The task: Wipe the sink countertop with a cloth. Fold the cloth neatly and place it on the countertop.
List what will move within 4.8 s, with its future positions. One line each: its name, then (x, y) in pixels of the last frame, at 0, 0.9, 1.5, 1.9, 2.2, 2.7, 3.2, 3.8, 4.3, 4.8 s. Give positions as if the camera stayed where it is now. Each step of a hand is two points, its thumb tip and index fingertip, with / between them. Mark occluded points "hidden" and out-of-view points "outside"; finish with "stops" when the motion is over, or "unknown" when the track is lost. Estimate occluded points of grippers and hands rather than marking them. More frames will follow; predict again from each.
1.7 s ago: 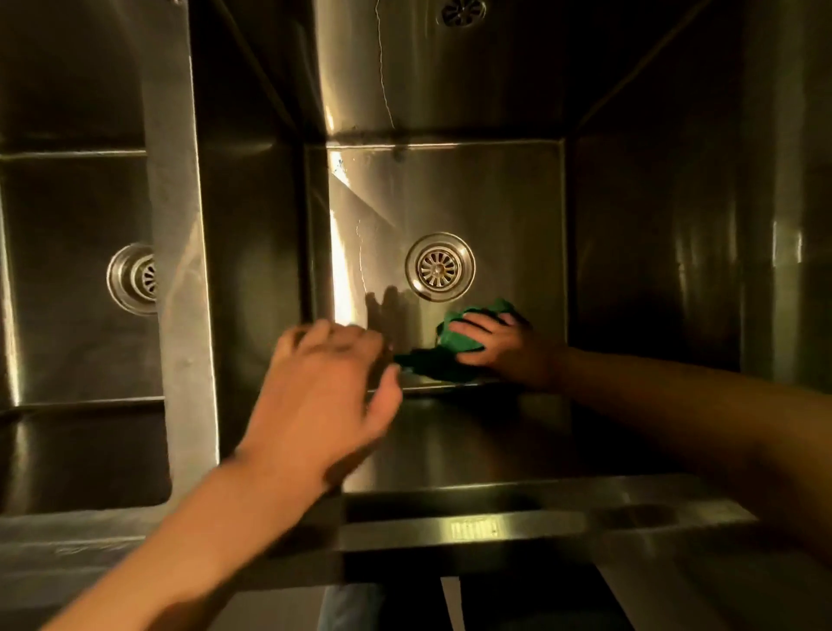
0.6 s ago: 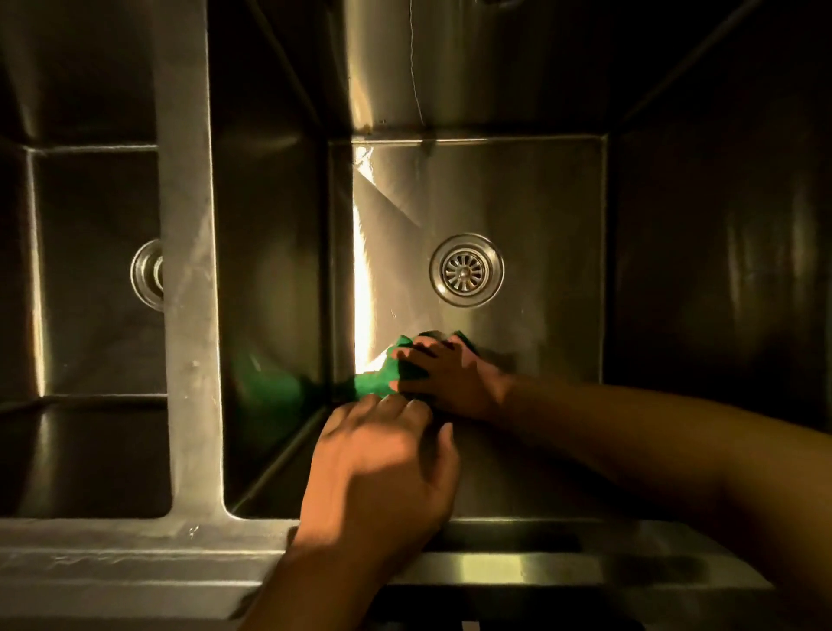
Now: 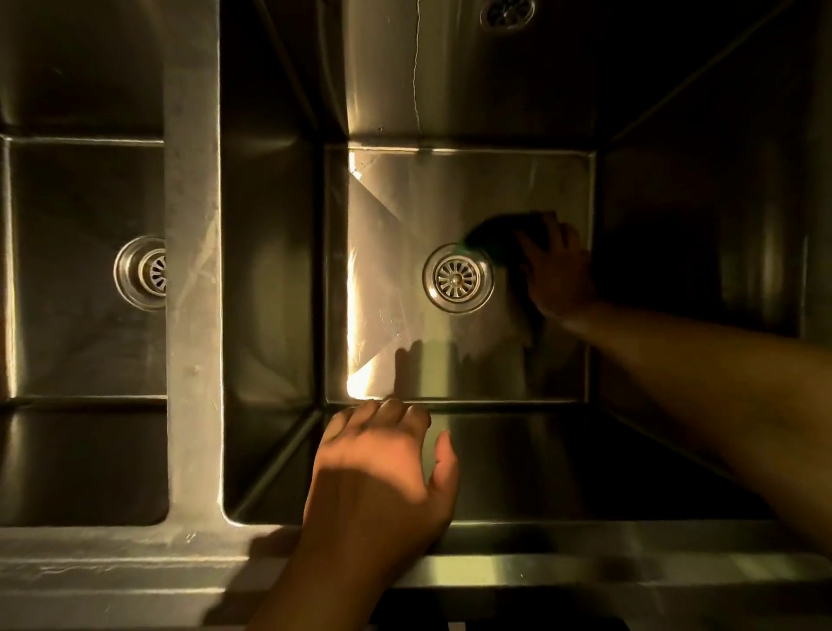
green cloth: (517, 247) (423, 366) (523, 240) (435, 160) (375, 179) (398, 366) (527, 376) (526, 357) hidden hidden
left hand: (439, 435)/(424, 433) (439, 436)/(422, 439) (445, 439)/(427, 445) (445, 442)/(431, 441) (444, 438)/(429, 442) (444, 442)/(425, 454) (444, 445)/(425, 460) (506, 489)/(434, 326) unknown
right hand: (528, 265)/(520, 229) (441, 420)/(420, 377) (545, 268)/(540, 222) (442, 199)/(442, 161) (367, 228)/(346, 196) (431, 402)/(404, 387) (551, 380)/(531, 365) (603, 394)/(544, 324) unknown

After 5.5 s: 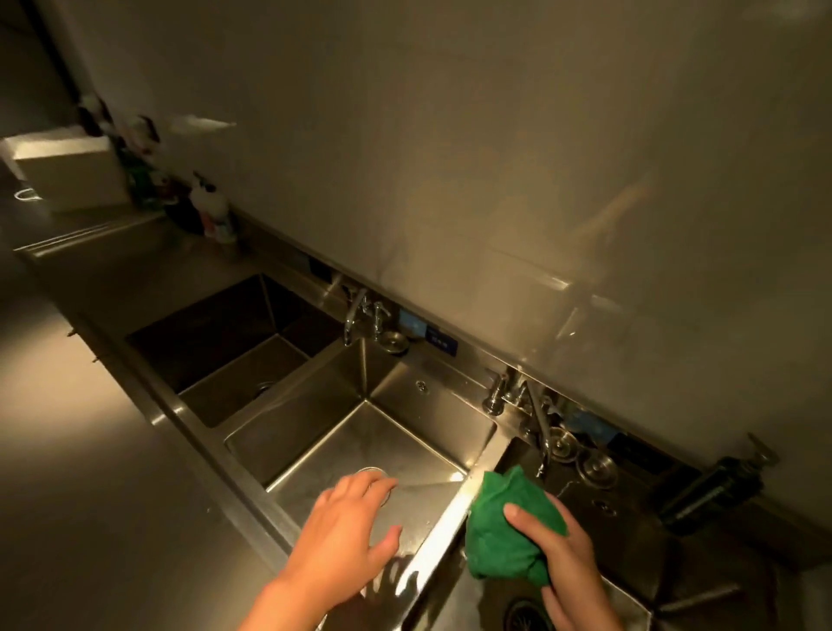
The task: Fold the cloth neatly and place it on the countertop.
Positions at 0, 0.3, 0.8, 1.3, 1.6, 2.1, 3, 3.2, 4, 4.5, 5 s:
green cloth: (510, 527) (403, 470) (206, 363) (93, 292) (108, 270) (165, 227) (176, 232) (162, 233) (178, 239) (125, 210) (132, 213)
left hand: (401, 521)/(400, 471) (277, 438)/(284, 402) (58, 385)/(69, 349) outside outside (39, 228)/(38, 211) (148, 209)/(159, 208) (165, 221)/(177, 223) (168, 204)/(163, 199) (155, 173)/(158, 175) (146, 180)/(151, 182)
right hand: (504, 519)/(514, 489) (391, 457)/(419, 437) (184, 352)/(231, 330) (67, 275)/(119, 261) (87, 250)/(128, 245) (159, 212)/(182, 210) (166, 228)/(194, 222) (153, 232)/(179, 220) (169, 279)/(212, 270) (189, 277)/(208, 264) (168, 204)/(171, 191)

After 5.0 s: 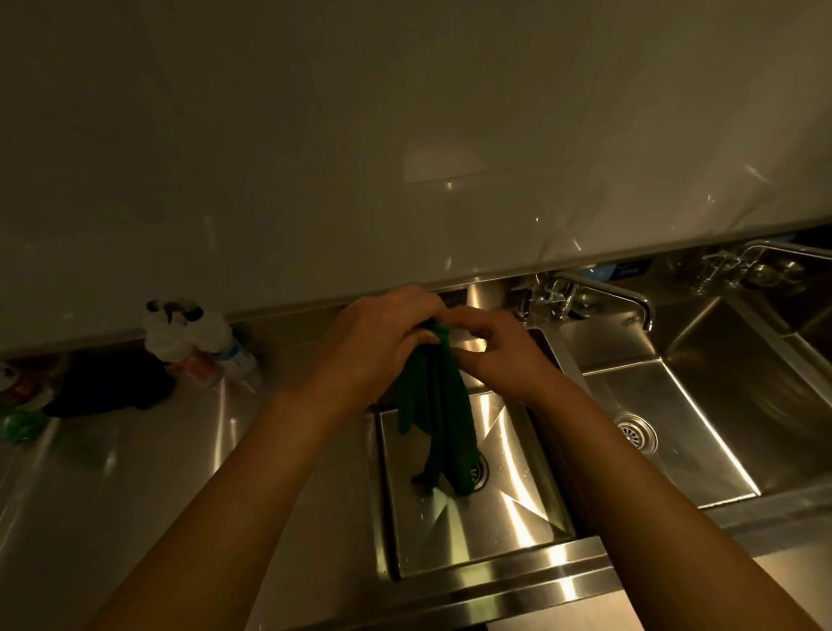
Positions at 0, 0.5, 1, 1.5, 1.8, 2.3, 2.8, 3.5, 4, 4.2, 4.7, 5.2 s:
green cloth: (439, 403) (404, 391) (381, 407) (360, 408) (346, 399) (232, 346) (229, 465) (271, 529) (300, 530) (289, 529) (266, 545) (286, 559)
left hand: (435, 332)/(442, 327) (387, 331)/(385, 330) (371, 342)/(366, 331) (320, 411)/(316, 398) (269, 394)/(270, 393) (44, 265)/(51, 265) (128, 494)/(128, 475) (219, 540)/(220, 532) (321, 445)/(319, 427) (314, 457)/(315, 453) (305, 547)/(305, 546) (348, 486)/(345, 483)
right hand: (441, 346)/(426, 323) (442, 349)/(451, 341) (425, 358)/(408, 320) (396, 326)/(390, 316) (405, 322)/(391, 310) (287, 272)/(294, 262) (285, 477)/(278, 466) (338, 562)/(333, 551) (362, 478)/(355, 470) (369, 464)/(366, 457) (351, 499)/(364, 481) (367, 523)/(378, 517)

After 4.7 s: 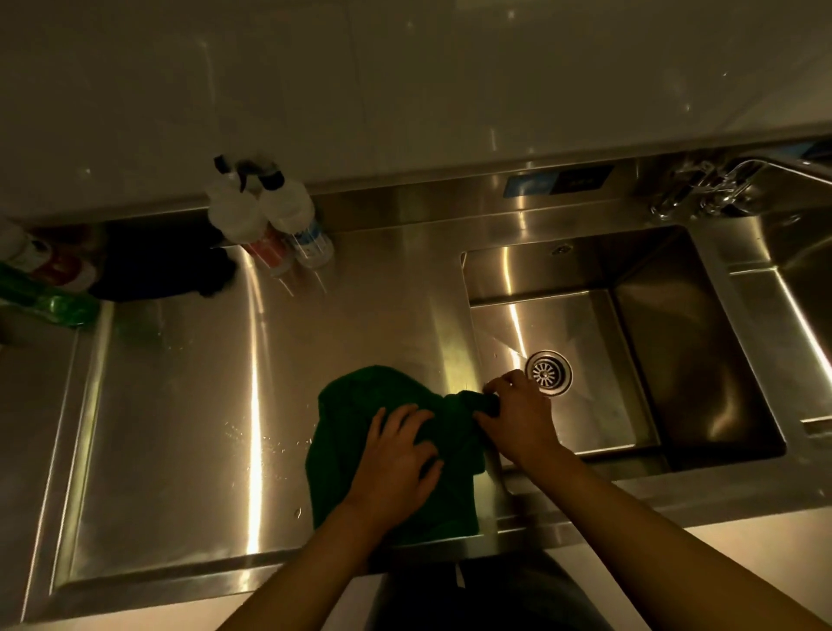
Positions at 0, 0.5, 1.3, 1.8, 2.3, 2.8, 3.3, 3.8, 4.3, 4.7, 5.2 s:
green cloth: (390, 455) (410, 468) (395, 431) (389, 424) (386, 370) (394, 392) (392, 401) (391, 415) (380, 436) stops
left hand: (440, 463)/(435, 459) (472, 399)/(465, 394) (366, 355)/(360, 346) (327, 327)/(310, 313) (336, 230)/(335, 218) (361, 300)/(354, 271) (331, 277)/(335, 271) (300, 396)/(311, 387) (274, 480)/(281, 471) (296, 536)/(294, 521) (288, 510)/(282, 488)
right hand: (475, 413)/(485, 393) (491, 437)/(500, 430) (483, 376)/(479, 374) (396, 325)/(406, 323) (439, 253)/(446, 246) (453, 276)/(455, 255) (444, 298)/(435, 283) (452, 404)/(431, 376) (462, 460)/(463, 452) (476, 514)/(472, 497) (450, 515)/(448, 506)

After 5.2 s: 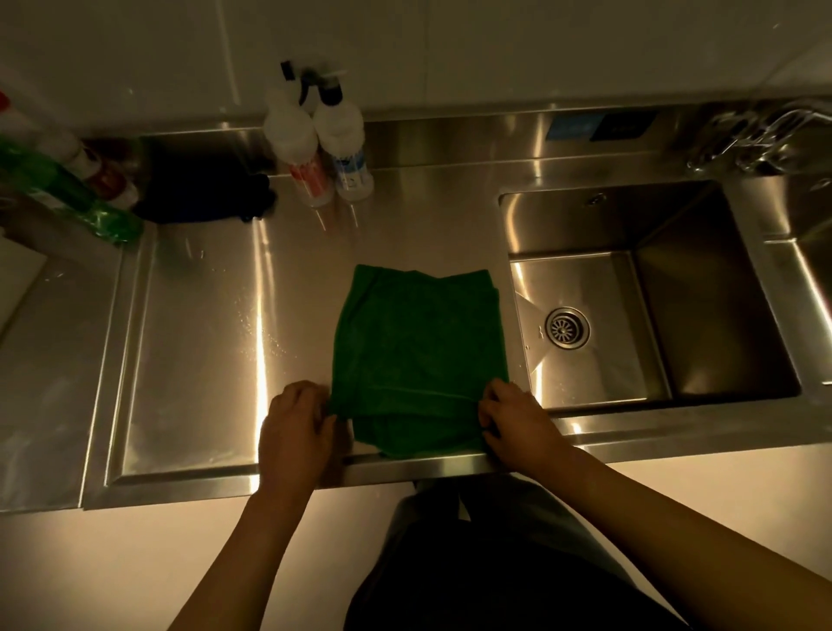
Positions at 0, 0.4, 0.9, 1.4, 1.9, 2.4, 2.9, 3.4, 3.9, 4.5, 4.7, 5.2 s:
green cloth: (419, 360) (421, 362) (421, 363) (421, 366) (422, 365) (427, 335) (429, 320) (428, 357) (435, 369) (441, 368) (433, 356) (434, 350)
left hand: (333, 418)/(328, 397) (368, 431)/(374, 414) (375, 451)/(376, 441) (361, 323)/(362, 316) (362, 272)/(360, 261) (325, 250)/(323, 249) (310, 255)/(311, 252) (324, 406)/(325, 405) (337, 356)/(331, 341) (356, 336)/(354, 341) (325, 325)/(321, 327) (360, 331)/(359, 314)
right hand: (485, 430)/(482, 423) (499, 450)/(485, 431) (486, 441)/(485, 434) (474, 353)/(471, 348) (477, 268)/(475, 264) (520, 249)/(513, 239) (513, 244)/(507, 244) (530, 379)/(526, 373) (505, 328)/(506, 313) (508, 319)/(507, 318) (522, 311)/(518, 309) (506, 324)/(509, 304)

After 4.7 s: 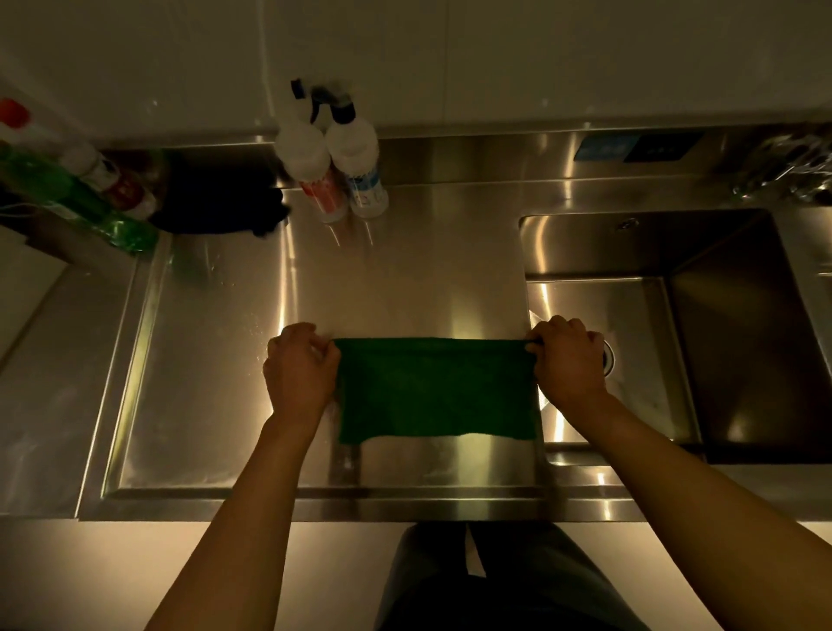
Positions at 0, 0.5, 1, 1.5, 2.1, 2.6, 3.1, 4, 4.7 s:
green cloth: (438, 388) (440, 381) (439, 383) (440, 383) (435, 381) (433, 377) (431, 380) (421, 404) (439, 385)
left hand: (327, 349)/(323, 350) (363, 356)/(363, 338) (367, 340)/(362, 332) (357, 345)/(366, 339) (337, 336)/(347, 327) (327, 329)/(322, 333) (323, 353)/(315, 355) (354, 443)/(338, 436) (341, 355)/(333, 347)
right hand: (537, 345)/(533, 342) (518, 359)/(523, 337) (520, 348)/(518, 339) (519, 349)/(517, 339) (522, 346)/(518, 340) (522, 344)/(521, 337) (522, 356)/(527, 349) (496, 423)/(526, 418) (512, 326)/(520, 319)

